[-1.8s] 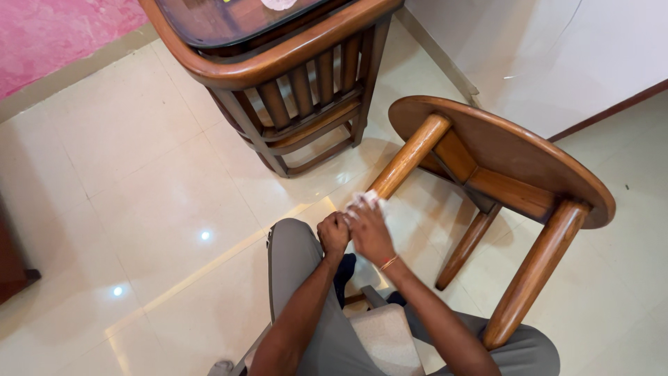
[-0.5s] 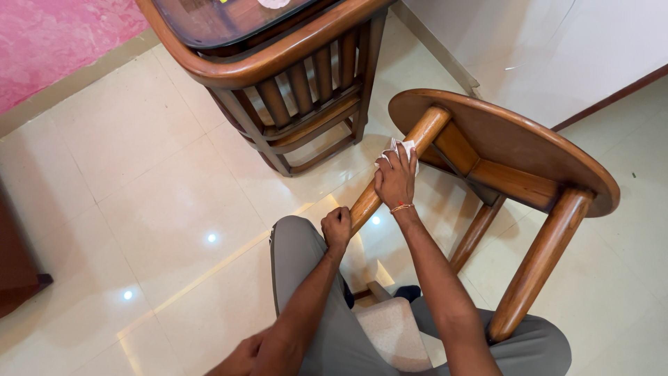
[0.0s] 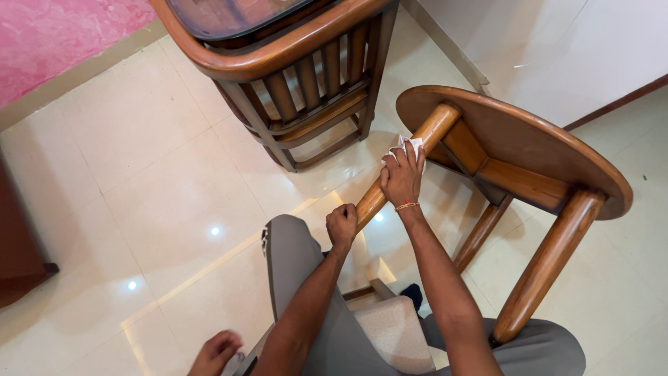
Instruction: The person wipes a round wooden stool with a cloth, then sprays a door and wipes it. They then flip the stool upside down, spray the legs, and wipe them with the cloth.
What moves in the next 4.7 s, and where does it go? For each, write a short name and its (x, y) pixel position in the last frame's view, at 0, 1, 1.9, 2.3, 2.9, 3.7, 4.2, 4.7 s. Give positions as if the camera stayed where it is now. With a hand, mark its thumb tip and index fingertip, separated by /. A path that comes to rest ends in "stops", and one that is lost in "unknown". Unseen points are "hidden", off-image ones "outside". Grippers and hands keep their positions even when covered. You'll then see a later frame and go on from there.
round wooden stool: (498, 173) (496, 176) (496, 175) (497, 176) (495, 176) (501, 184) (515, 193) (501, 187)
white cloth: (406, 150) (407, 152) (376, 186) (404, 159) (409, 146) (363, 195) (382, 188) (379, 194)
left hand: (349, 203)/(352, 211) (352, 204)/(357, 213) (349, 207)/(358, 210) (351, 208)/(358, 212) (349, 208)/(356, 212) (349, 199)/(343, 185) (394, 209)/(380, 180) (382, 203)/(370, 186)
right hand: (387, 166)/(385, 161) (386, 167)/(384, 161) (367, 203)/(362, 196) (384, 174)/(380, 167) (398, 162)/(392, 154) (363, 208)/(368, 184) (401, 203)/(408, 180) (415, 208)/(415, 185)

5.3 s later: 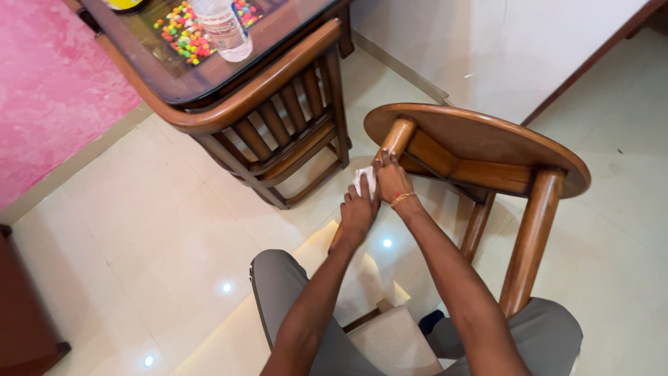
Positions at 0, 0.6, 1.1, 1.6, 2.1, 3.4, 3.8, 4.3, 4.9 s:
white cloth: (365, 181) (353, 219) (351, 212) (350, 233) (350, 231) (348, 230) (369, 185) (361, 201) (320, 196)
left hand: (380, 200)/(363, 174) (358, 232)/(342, 210) (362, 232)/(343, 204) (358, 246)/(357, 232) (345, 251)/(338, 223) (350, 249)/(338, 217) (385, 205)/(359, 180) (371, 216)/(353, 186) (339, 206)/(311, 189)

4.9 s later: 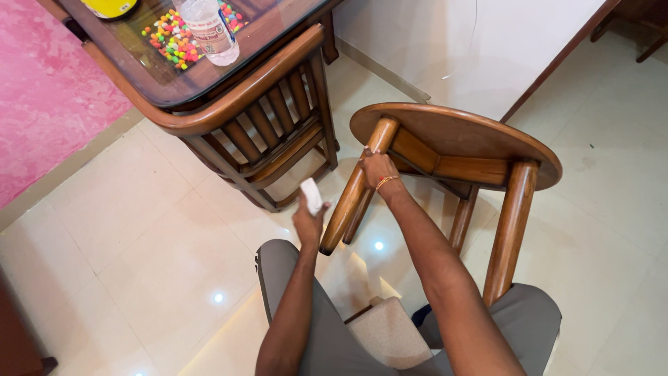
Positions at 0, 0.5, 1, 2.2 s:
white cloth: (311, 195) (355, 203) (350, 197) (353, 192)
left hand: (330, 204)/(302, 189) (350, 212)/(348, 191) (349, 209)/(342, 191) (330, 209)/(339, 226)
right hand: (372, 179)/(360, 165) (364, 183)/(364, 166) (349, 210)/(346, 194) (342, 215)/(336, 205)

